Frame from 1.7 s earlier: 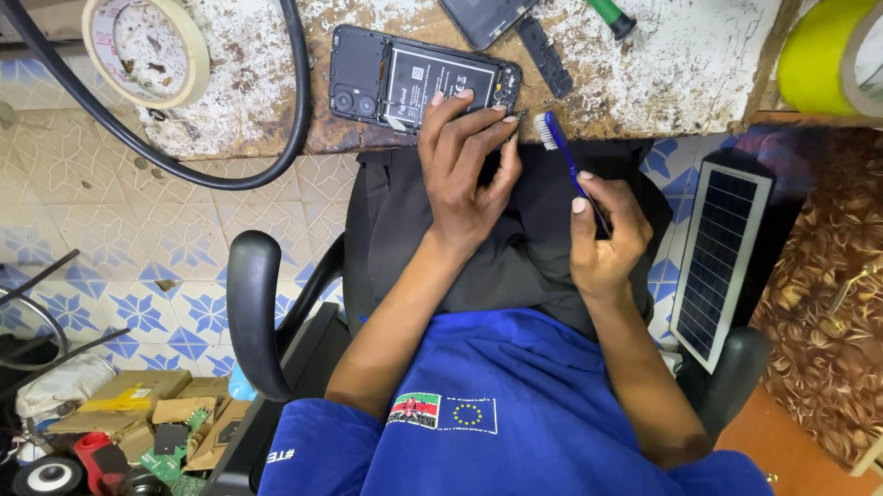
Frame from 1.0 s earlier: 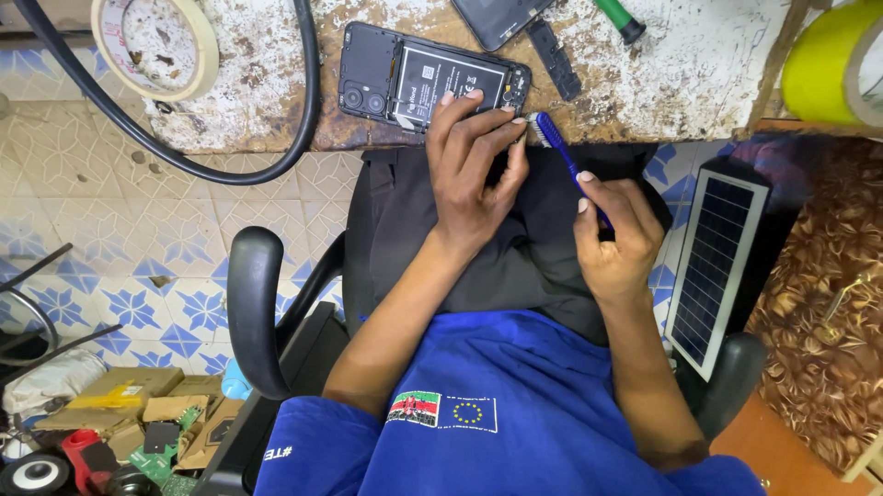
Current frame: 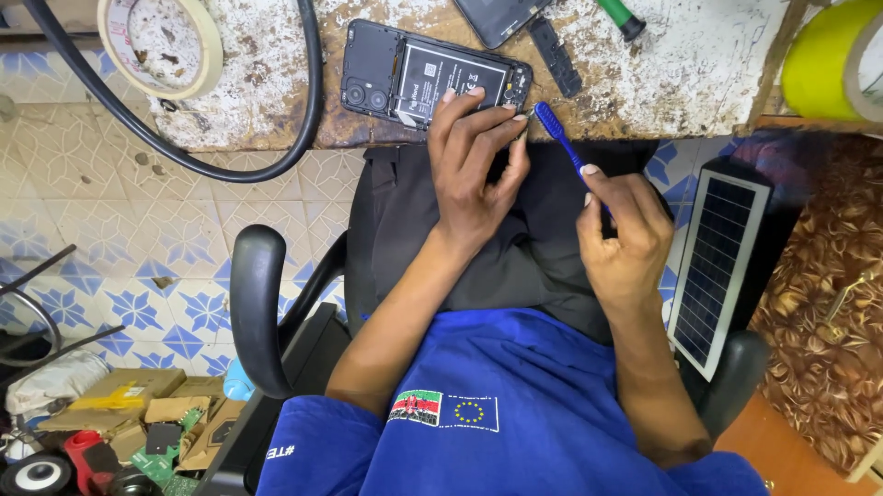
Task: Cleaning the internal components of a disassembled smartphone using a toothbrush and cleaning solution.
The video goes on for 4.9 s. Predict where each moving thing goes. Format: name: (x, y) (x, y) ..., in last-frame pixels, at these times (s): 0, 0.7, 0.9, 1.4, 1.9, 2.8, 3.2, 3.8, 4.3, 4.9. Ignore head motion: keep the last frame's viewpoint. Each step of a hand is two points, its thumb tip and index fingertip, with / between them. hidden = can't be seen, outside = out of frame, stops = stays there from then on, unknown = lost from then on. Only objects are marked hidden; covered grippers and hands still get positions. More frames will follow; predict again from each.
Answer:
blue and white toothbrush: (577, 163) (595, 172) (587, 172) (581, 168) (604, 179) (590, 136) (584, 134) (580, 134) (581, 133) (574, 154)
left hand: (521, 132)/(522, 125) (518, 133)/(521, 127) (517, 133)/(521, 126) (519, 132)/(520, 126) (517, 131)/(519, 127) (497, 129)/(511, 124) stops
right hand: (598, 187)/(588, 169) (608, 199)/(608, 176) (600, 197)/(598, 176) (602, 194)/(589, 173) (616, 201)/(614, 182) (594, 171)/(603, 151) (589, 169)/(596, 150) (586, 167)/(595, 151) (585, 167)/(596, 149) (583, 182)/(592, 169)

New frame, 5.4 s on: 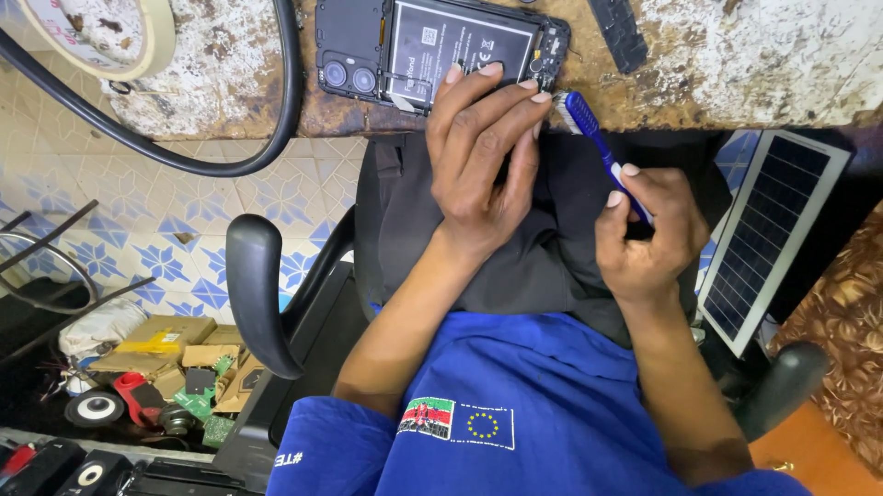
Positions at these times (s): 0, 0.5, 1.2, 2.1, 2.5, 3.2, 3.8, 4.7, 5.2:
blue and white toothbrush: (611, 163) (610, 159) (673, 155) (861, 17) (837, 32) stops
opened black smartphone with exposed battery: (441, 50) (439, 49) (442, 57) (435, 69) (436, 64) (432, 70) (432, 74) (431, 63) (430, 54)
left hand: (531, 124)/(544, 100) (532, 121)/(546, 100) (529, 134)/(553, 115) (523, 123)/(528, 107) (519, 126)/(535, 120) (522, 132)/(531, 124) (530, 140)/(535, 136) stops
right hand: (622, 189)/(629, 173) (624, 187)/(627, 171) (672, 190)/(684, 169) (830, 82)/(812, 31) (792, 112)/(753, 95) (566, 109)/(558, 113) (597, 24)/outside unknown

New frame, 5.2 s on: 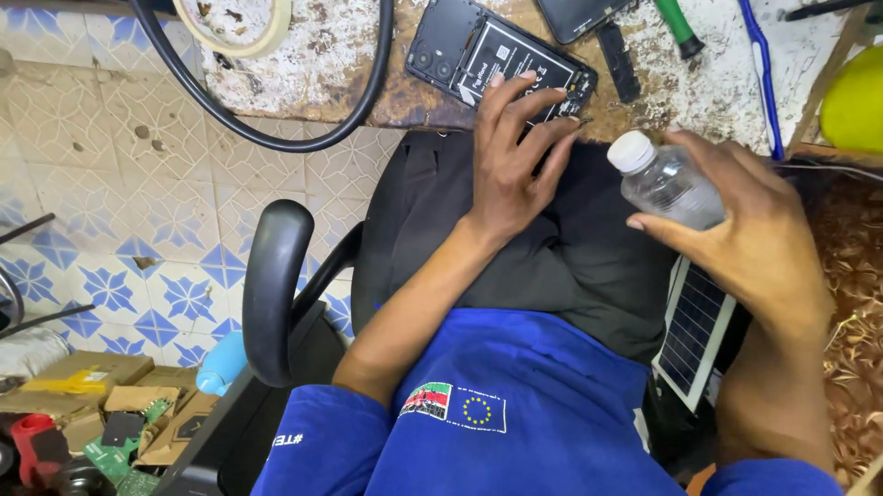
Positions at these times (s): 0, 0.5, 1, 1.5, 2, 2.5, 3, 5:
clear plastic bottle with white cap: (673, 183) (652, 183) (658, 185) (659, 189) (659, 189) (658, 190) (657, 190) hidden
right hand: (637, 227)/(668, 133) (620, 218)/(662, 137) (630, 222)/(676, 136) stops

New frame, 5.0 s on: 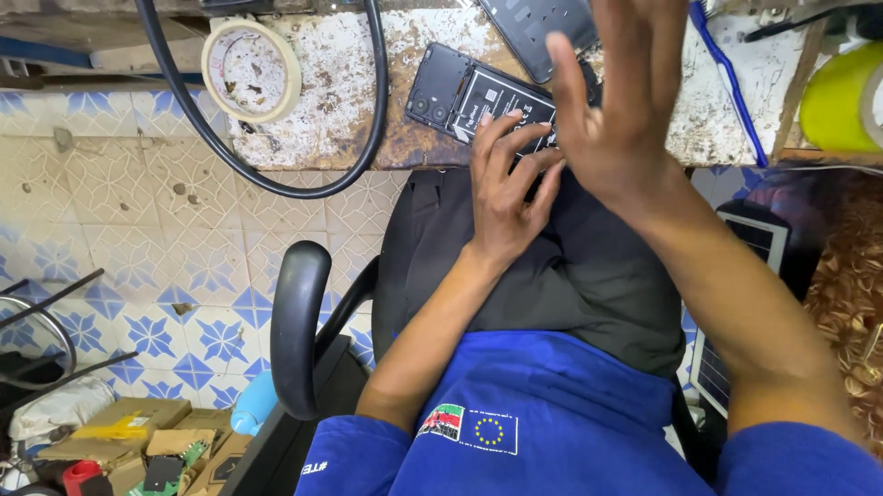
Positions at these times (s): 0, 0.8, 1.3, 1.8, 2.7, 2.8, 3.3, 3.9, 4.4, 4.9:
blue and white toothbrush: (730, 80) (614, 215) (596, 207) (595, 194) (604, 197) (616, 192) (614, 192) (612, 187) (645, 174) (585, 200)

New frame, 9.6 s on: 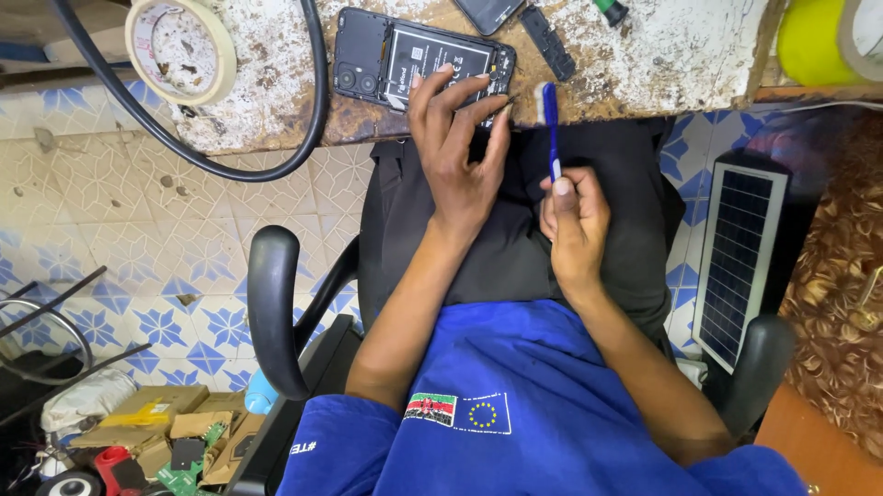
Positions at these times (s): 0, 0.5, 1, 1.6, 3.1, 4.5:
blue and white toothbrush: (555, 157) (539, 163) (535, 161) (547, 155) (543, 164) (580, 139)
right hand: (561, 181)/(546, 190) (551, 181)/(534, 199) (547, 180)/(533, 195) (556, 179)/(538, 184) (557, 178)/(539, 197) (605, 153)/(605, 171)

